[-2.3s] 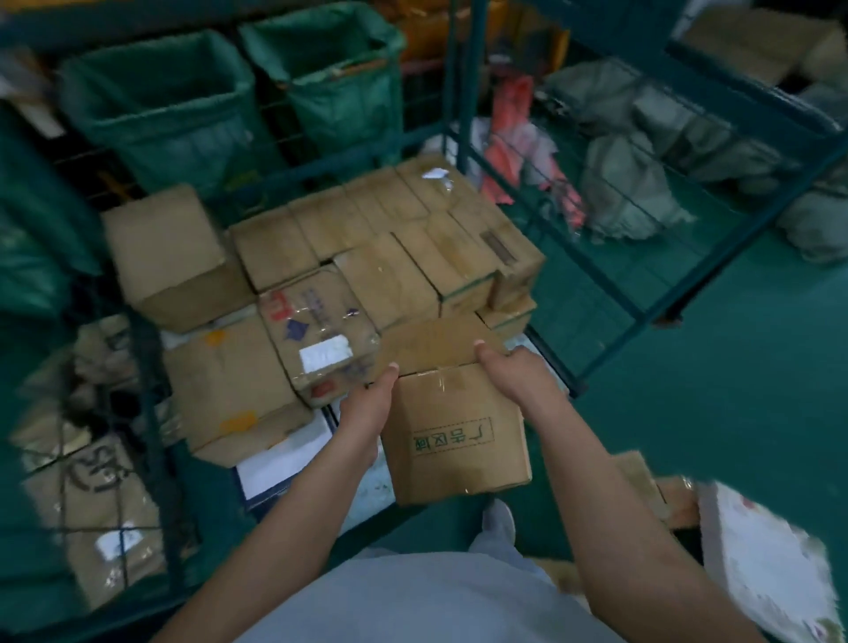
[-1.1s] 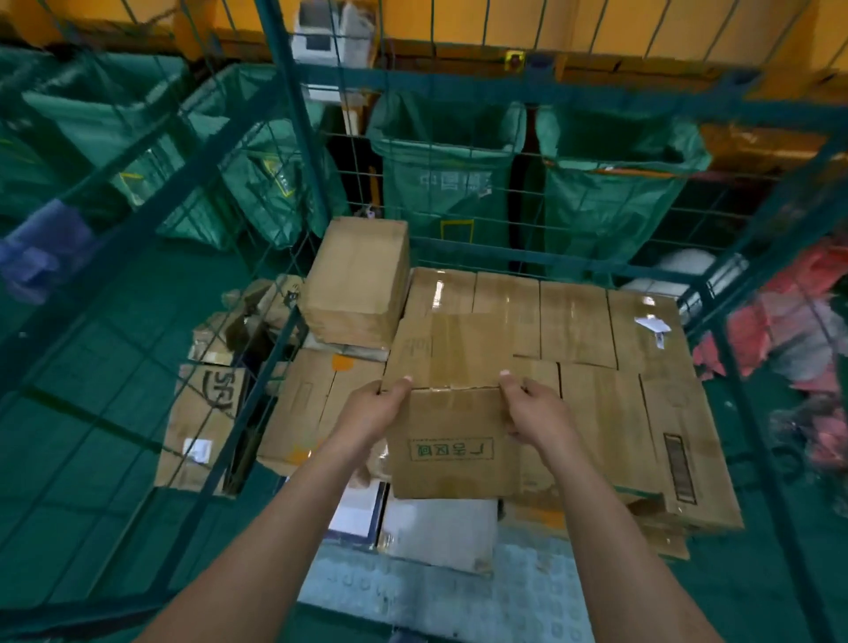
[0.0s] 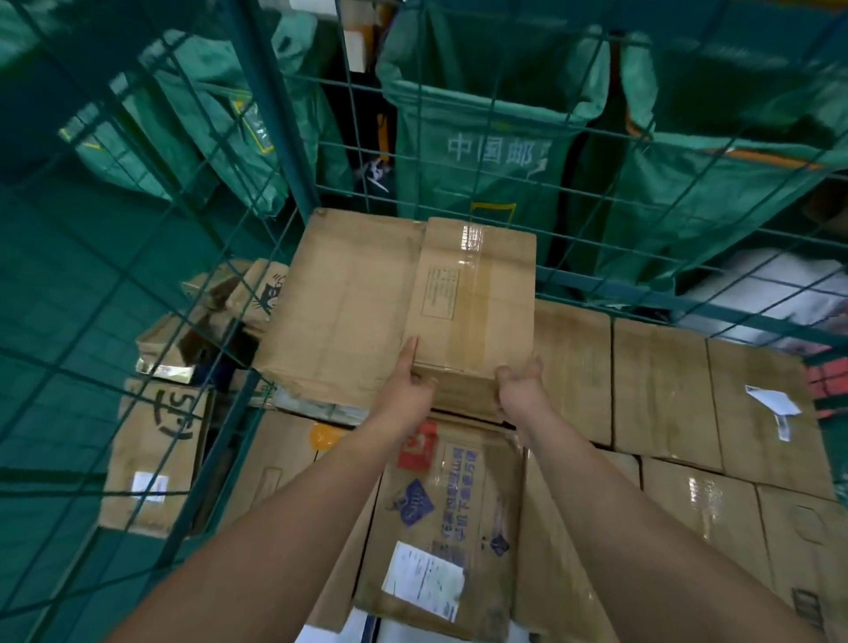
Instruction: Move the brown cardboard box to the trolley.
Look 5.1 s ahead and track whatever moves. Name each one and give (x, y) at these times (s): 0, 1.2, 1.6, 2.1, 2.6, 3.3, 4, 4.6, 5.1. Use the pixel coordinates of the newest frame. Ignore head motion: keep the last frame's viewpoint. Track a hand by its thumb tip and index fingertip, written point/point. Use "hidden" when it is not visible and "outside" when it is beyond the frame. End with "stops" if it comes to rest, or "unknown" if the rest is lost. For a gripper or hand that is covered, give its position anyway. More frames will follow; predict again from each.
brown cardboard box with green print: (474, 312) (494, 445) stops
left hand: (431, 380)/(411, 334) outside outside unknown
right hand: (501, 367)/(537, 352) outside outside unknown

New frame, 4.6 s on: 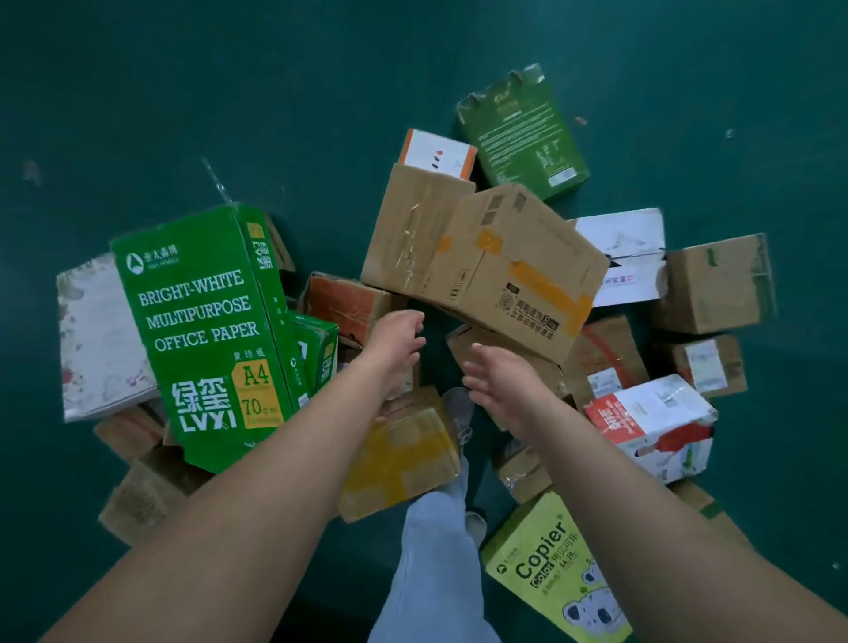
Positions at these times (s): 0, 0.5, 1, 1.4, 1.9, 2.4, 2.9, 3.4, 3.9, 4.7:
brown cardboard box with clear tape and green print: (411, 232) (415, 227) (421, 230) (421, 219) (391, 235) outside outside outside outside outside
left hand: (420, 315)/(420, 316) (396, 270)/(394, 266) (388, 261)/(363, 255) (387, 238)/(369, 237) (333, 218)/(314, 222) outside/(304, 637) unknown
right hand: (473, 346)/(469, 351) (421, 273)/(436, 269) (434, 292)/(447, 300) (430, 266)/(452, 273) (429, 233)/(477, 227) outside unknown

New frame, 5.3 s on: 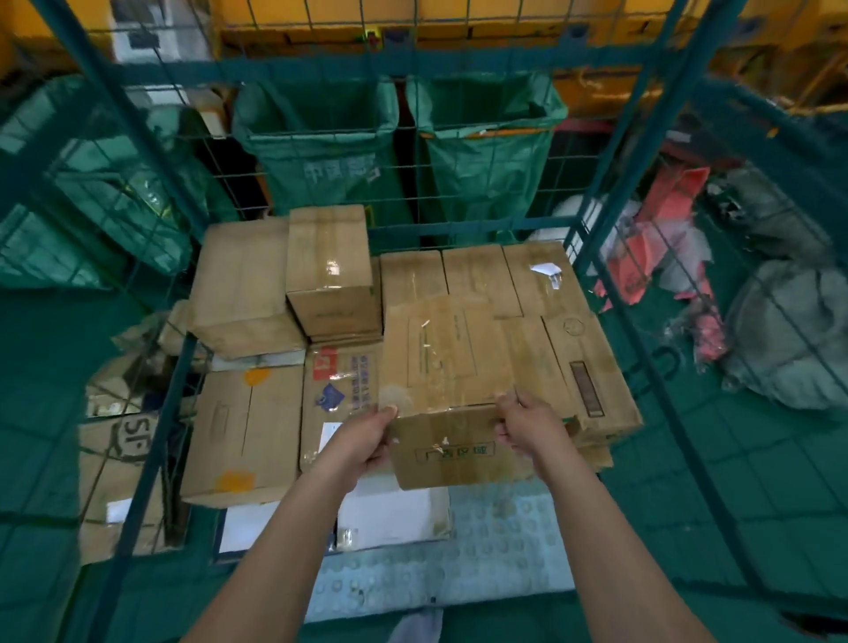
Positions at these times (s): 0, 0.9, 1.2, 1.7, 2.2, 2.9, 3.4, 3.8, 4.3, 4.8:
brown cardboard box with clear tape and green print: (450, 391) (408, 269) (406, 254) (406, 254) (405, 258) (405, 258) hidden hidden hidden hidden
left hand: (392, 407)/(398, 417) (385, 302)/(365, 279) (376, 284)/(374, 258) (372, 285)/(371, 263) (413, 360)/(406, 345) (528, 576)/(530, 574) outside outside outside outside
right hand: (501, 393)/(504, 392) (445, 290)/(456, 289) (434, 271)/(451, 269) (435, 274)/(454, 267) (442, 329)/(457, 322) (584, 626)/(576, 616) outside outside outside outside

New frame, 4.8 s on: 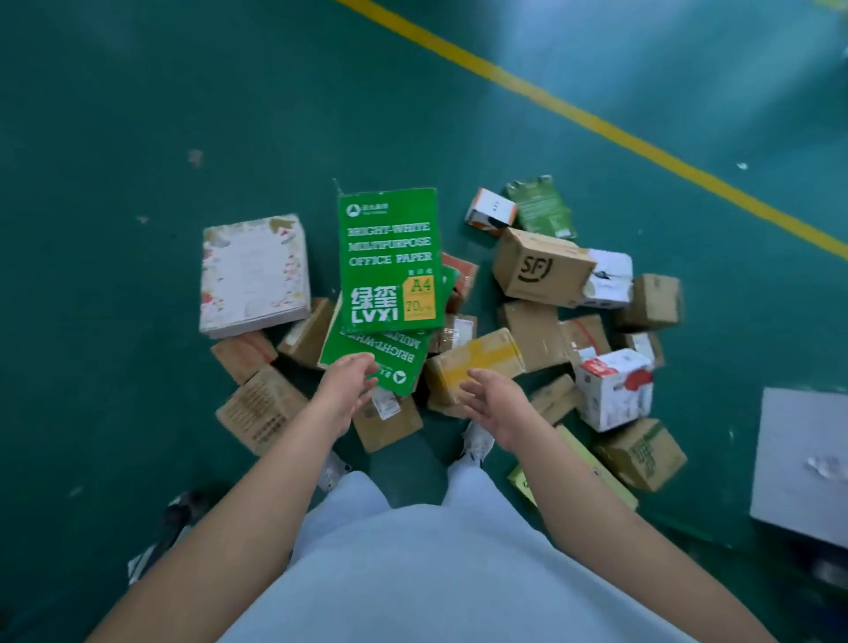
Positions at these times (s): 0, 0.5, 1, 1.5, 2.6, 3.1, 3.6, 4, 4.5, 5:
brown SF cardboard box with orange tape: (542, 268) (542, 268) (542, 268) (542, 268) (546, 267) (543, 274) (561, 255) (557, 273) (463, 426) (415, 568)
left hand: (371, 357)/(376, 361) (540, 299)/(542, 304) (596, 272)/(590, 275) (593, 273)/(591, 276) (543, 253)/(521, 250) (539, 251)/(523, 254) (560, 224)/(535, 223) (568, 238)/(521, 237) (421, 480)/(367, 494) outside
right hand: (473, 373)/(465, 376) (607, 320)/(593, 325) (647, 292)/(632, 298) (652, 298)/(639, 302) (595, 265)/(595, 269) (590, 261)/(595, 267) (623, 247)/(633, 252) (653, 259)/(665, 258) (536, 383)/(533, 342) (420, 556)/(405, 475)

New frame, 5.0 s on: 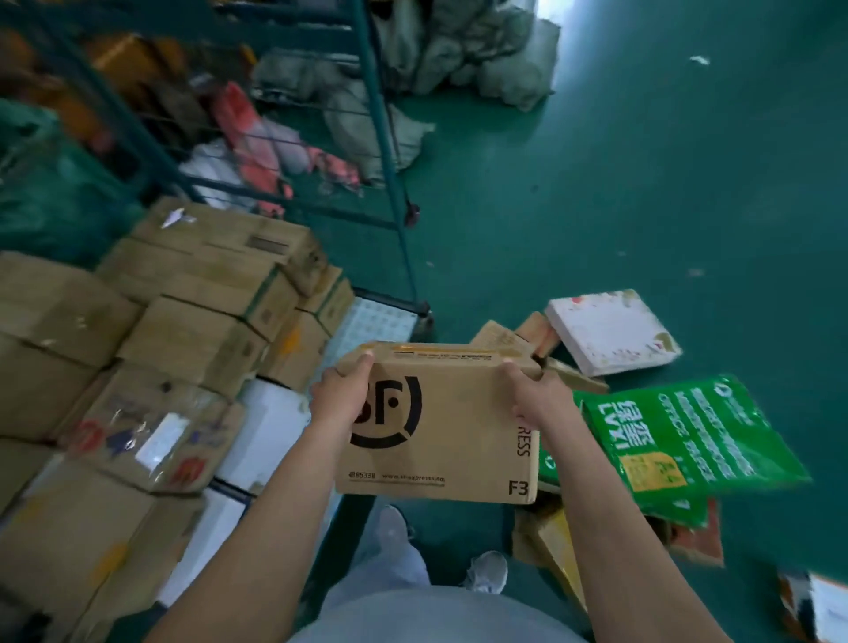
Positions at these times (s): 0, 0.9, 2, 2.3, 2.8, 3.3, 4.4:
brown SF cardboard box with orange tape: (440, 422) (122, 349) (130, 172) (108, 169) (96, 162) (74, 186) (67, 217)
left hand: (368, 344)/(350, 373) (38, 371)/(37, 413) (111, 220)/(102, 238) (94, 219)/(89, 236) (123, 202)/(122, 230) (139, 217)/(119, 219) (96, 275)/(57, 255)
right hand: (509, 354)/(531, 377) (155, 278)/(208, 269) (178, 163)/(201, 159) (160, 162)/(173, 157) (125, 136)/(133, 133) (143, 197)/(134, 186) (114, 217)/(124, 204)

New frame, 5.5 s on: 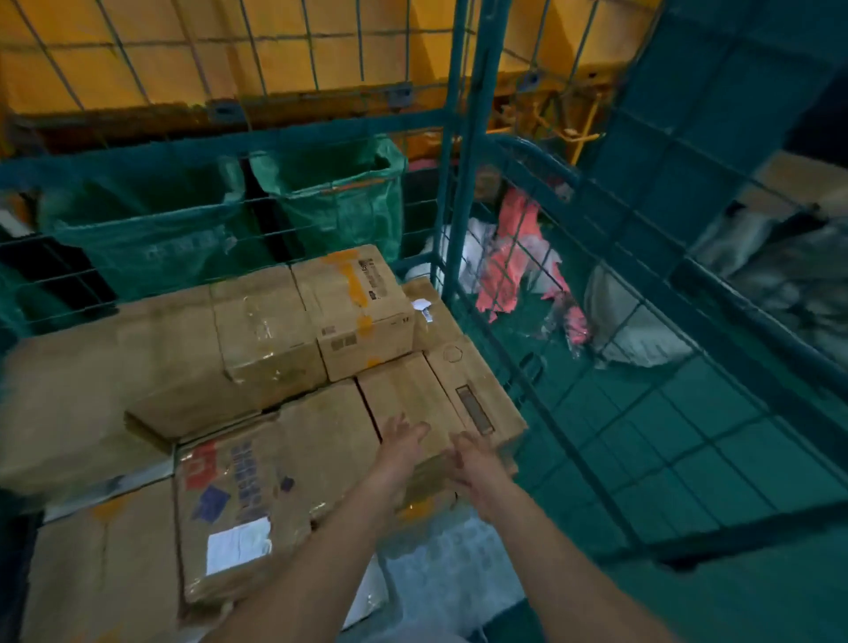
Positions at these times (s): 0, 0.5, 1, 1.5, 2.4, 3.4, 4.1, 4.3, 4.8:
left hand: (429, 420)/(403, 412) (514, 591)/(494, 565) outside outside outside outside outside outside outside
right hand: (453, 441)/(454, 437) (544, 641)/(536, 641) outside outside outside outside outside outside outside

